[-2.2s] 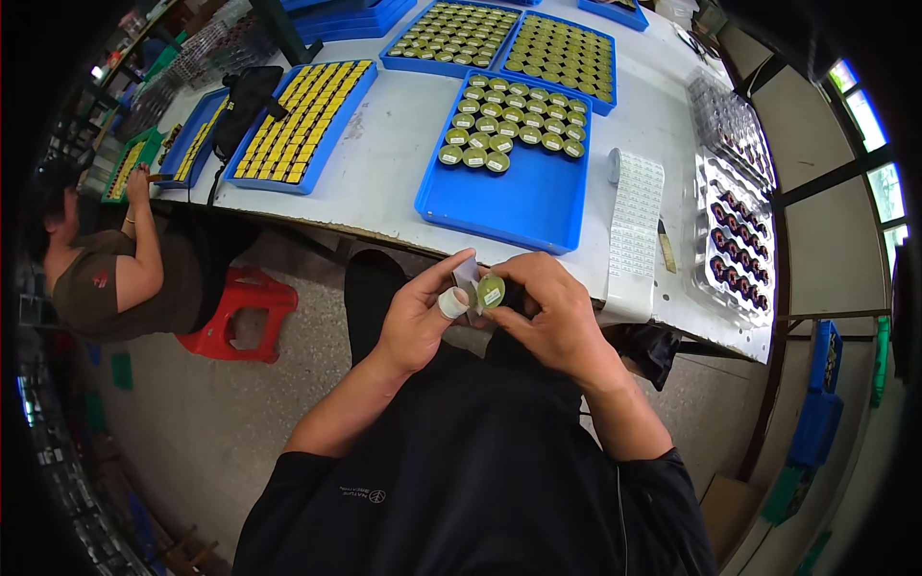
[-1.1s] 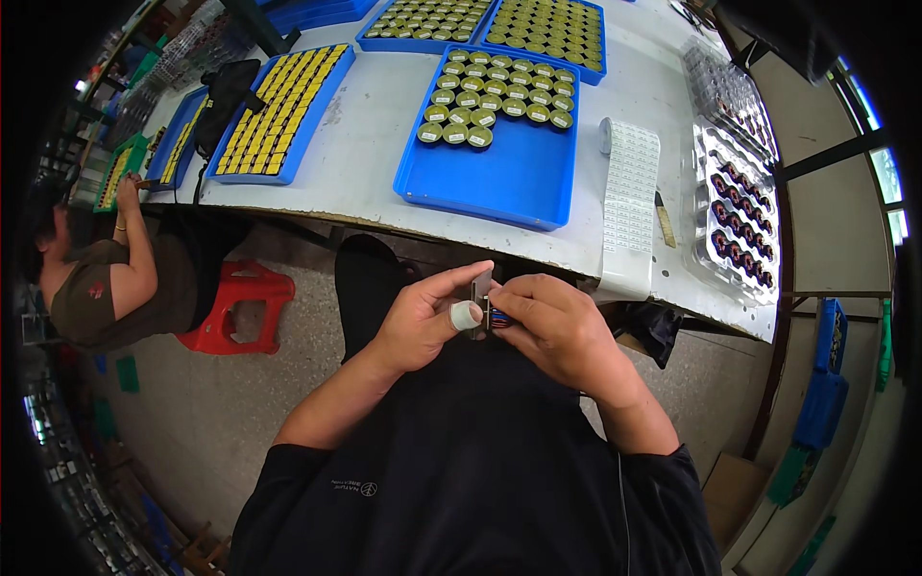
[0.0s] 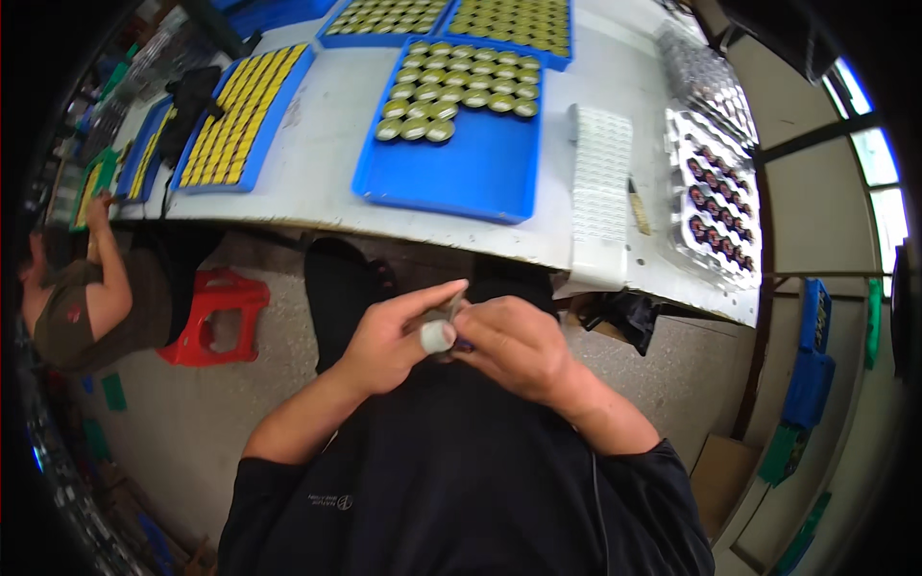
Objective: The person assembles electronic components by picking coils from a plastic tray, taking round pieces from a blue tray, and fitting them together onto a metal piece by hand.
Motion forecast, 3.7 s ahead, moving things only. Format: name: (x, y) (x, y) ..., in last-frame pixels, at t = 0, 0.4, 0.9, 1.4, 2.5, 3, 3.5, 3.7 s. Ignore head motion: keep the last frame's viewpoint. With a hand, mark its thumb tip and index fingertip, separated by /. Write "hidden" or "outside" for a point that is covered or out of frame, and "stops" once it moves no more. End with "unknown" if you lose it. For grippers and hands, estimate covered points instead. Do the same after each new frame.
flat metal piece: (452, 311) (419, 282) (424, 290) (423, 287) (407, 303) stops
coil with round yellow base: (462, 340) (483, 320) (690, 146) (680, 144) stops
left hand: (451, 334)/(460, 283) (427, 307)/(433, 256) (423, 301)/(424, 259) (422, 296)/(421, 258) (408, 314)/(406, 276) unknown
right hand: (464, 340)/(462, 323) (500, 314)/(507, 291) (690, 138)/(704, 154) (686, 142)/(693, 150) (684, 136)/(697, 151) (687, 147)/(690, 148) stops

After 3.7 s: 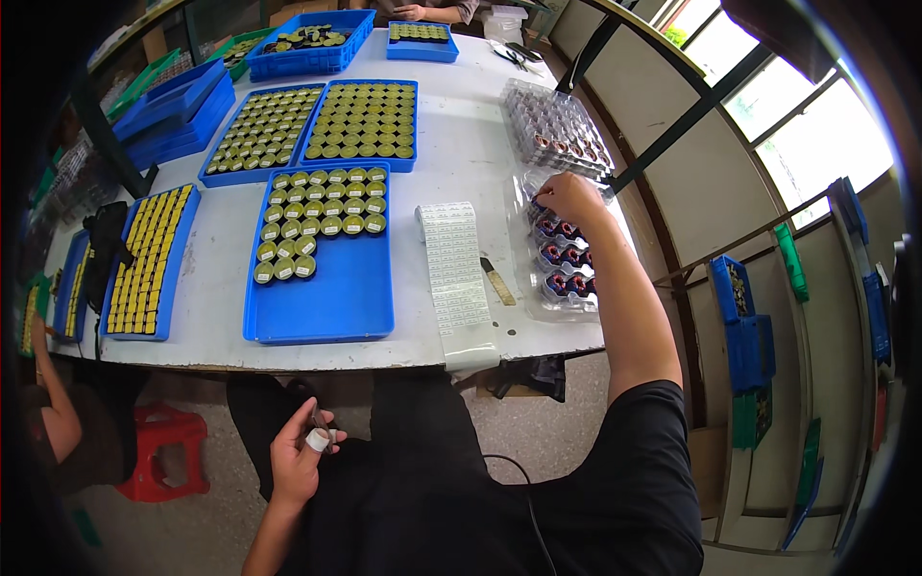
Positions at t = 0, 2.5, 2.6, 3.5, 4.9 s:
flat metal piece: (318, 423) hidden (335, 414) (334, 413) (318, 413)
right hand: (544, 199)/(550, 198) (548, 203)/(545, 200) (546, 204)/(544, 201) (541, 201)/(544, 200) (352, 269)/(351, 250)

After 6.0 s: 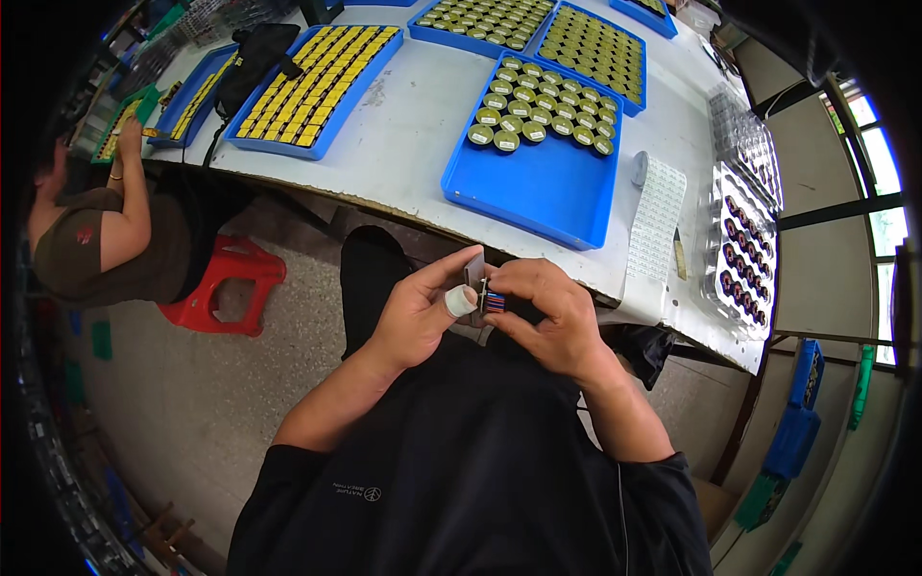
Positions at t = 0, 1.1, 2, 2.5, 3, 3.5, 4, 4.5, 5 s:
flat metal piece: (474, 279) (513, 278) hidden hidden (474, 302) (474, 301) (432, 282) (479, 278) (502, 295)
coil with round yellow base: (491, 298) (554, 311) hidden hidden hidden (742, 194) stops
coil with round yellow base: (506, 141) (506, 141) (506, 141) (506, 141) (506, 141) (506, 141) (515, 165) (499, 290) (518, 314)
left hand: (473, 294)/(481, 248) (512, 286)/(515, 244) unknown
right hand: (496, 315)/(495, 281) (552, 329)/(557, 314) (726, 174)/(734, 193) (733, 175)/(737, 187) (730, 185)/(731, 192) (548, 158)/(551, 131) (513, 184)/(521, 152) (507, 307)/(499, 271) (521, 325)/(522, 301)

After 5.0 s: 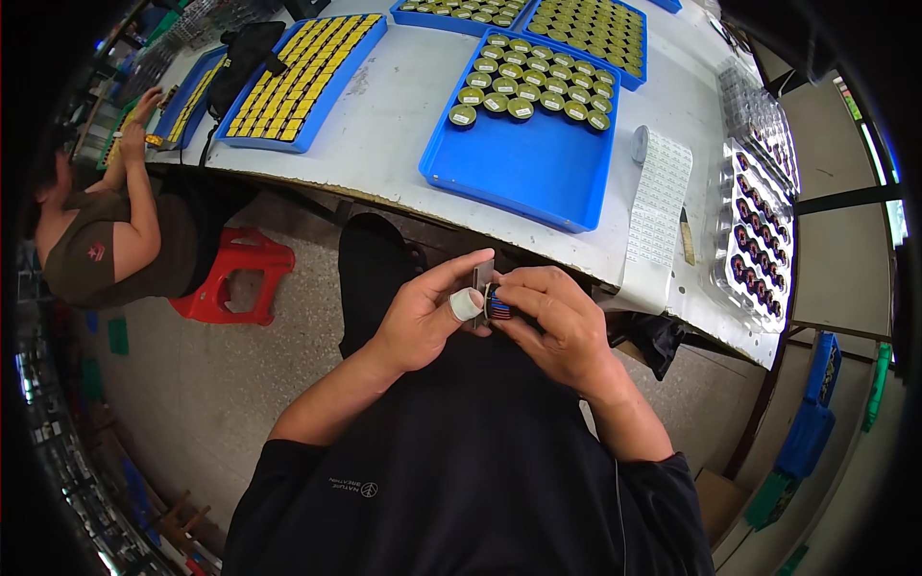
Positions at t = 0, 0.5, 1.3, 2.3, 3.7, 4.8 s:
flat metal piece: (483, 284) (493, 301) (497, 298) (496, 299) (513, 318) (484, 293)
coil with round yellow base: (496, 304) (501, 322) (515, 320) (510, 318) (536, 345) (502, 315)
left hand: (479, 297)/(488, 254) (490, 328)/(501, 272) (496, 312)/(510, 271) (493, 304)/(507, 271) (517, 357)/(512, 281) (473, 306)/(491, 262)
right hand: (502, 315)/(500, 290) (507, 333)/(508, 317) (511, 337)/(515, 312) (514, 334)/(518, 306) (510, 342)/(531, 317) (501, 334)/(513, 302)

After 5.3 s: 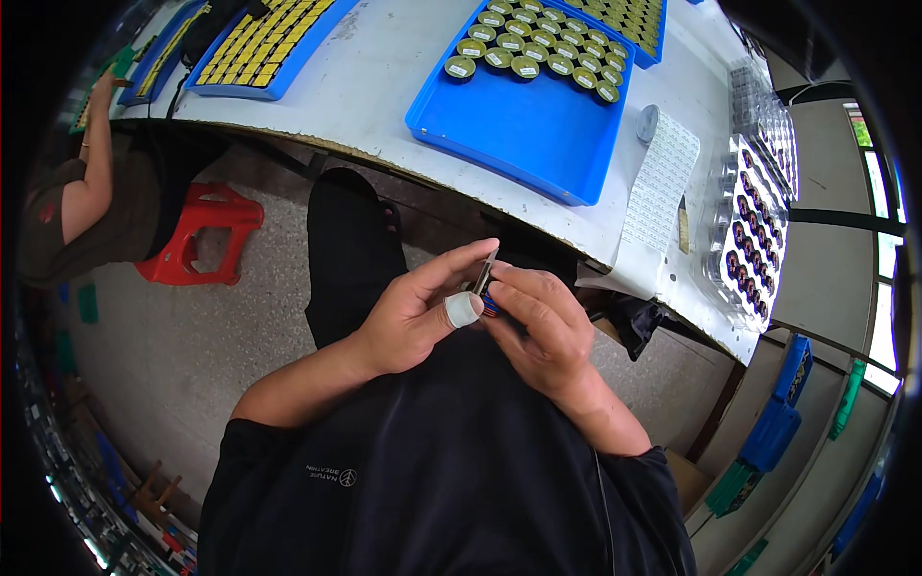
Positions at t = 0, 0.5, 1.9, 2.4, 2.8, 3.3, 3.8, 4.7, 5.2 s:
flat metal piece: (483, 279) (450, 250) (468, 251) (421, 255) (407, 257) (393, 239) (409, 220) (467, 250) (469, 259)
coil with round yellow base: (490, 300) (560, 267) hidden hidden hidden hidden hidden hidden hidden
coil with round yellow base: (524, 66) (524, 66) (524, 66) (524, 66) (524, 71) (531, 90) (480, 185) (480, 275) (482, 283)
left hand: (479, 305)/(493, 242) (441, 259)/(455, 211) (465, 255)/(471, 216) (416, 265)/(421, 220) (400, 264)/(411, 217) (385, 243)/(398, 203) (397, 223)/(416, 179) (464, 280)/(477, 217) (464, 289)/(482, 229)
right hand: (487, 310)/(493, 288) (549, 290)/(574, 254) (747, 172)/(751, 179) (740, 136)/(742, 143) (524, 89)/(536, 70) (526, 106)/(531, 80) (482, 212)/(487, 162) (485, 294)/(489, 252) (481, 303)/(488, 271)

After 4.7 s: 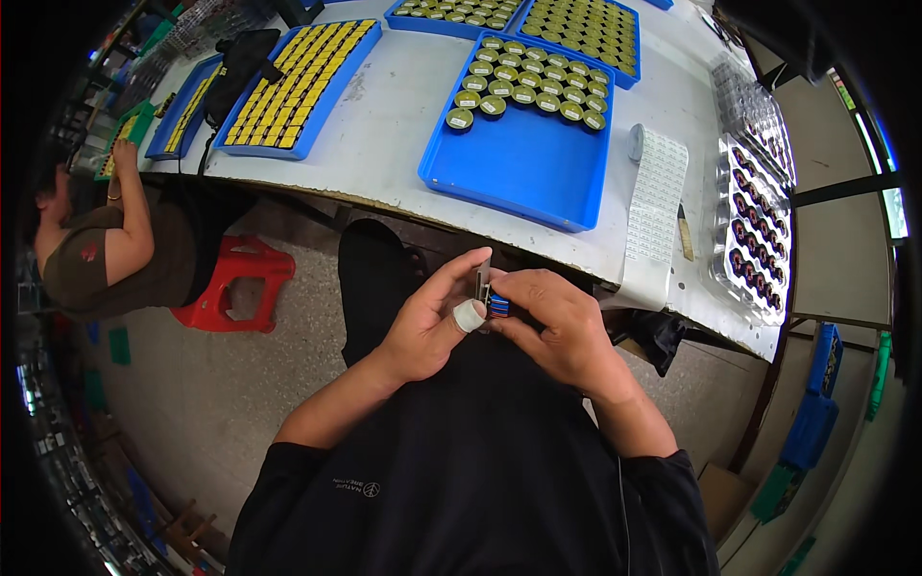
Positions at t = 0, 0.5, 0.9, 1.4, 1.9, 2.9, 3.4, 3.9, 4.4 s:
flat metal piece: (481, 282) (484, 290) (461, 286) (449, 281) (455, 277) (408, 292) (416, 268) (446, 283) (466, 301)
coil with round yellow base: (494, 302) (498, 310) (708, 213) hidden hidden hidden hidden hidden hidden
coil with round yellow base: (460, 120) (460, 120) (460, 120) (460, 120) (460, 120) (459, 120) (441, 255) (454, 302) (469, 315)
left hand: (481, 309)/(487, 253) (483, 317)/(494, 263) (451, 288)/(462, 251) (442, 282)/(448, 247) (450, 277)/(454, 245) (408, 303)/(408, 259) (407, 279)/(413, 236) (447, 304)/(453, 251) (467, 323)/(475, 270)
right hand: (501, 320)/(500, 282) (498, 328)/(500, 298) (697, 221)/(708, 202) (760, 168)/(765, 193) (761, 181)/(765, 191) (461, 142)/(474, 118) (464, 277)/(456, 234) (469, 313)/(459, 285) (476, 330)/(472, 313)

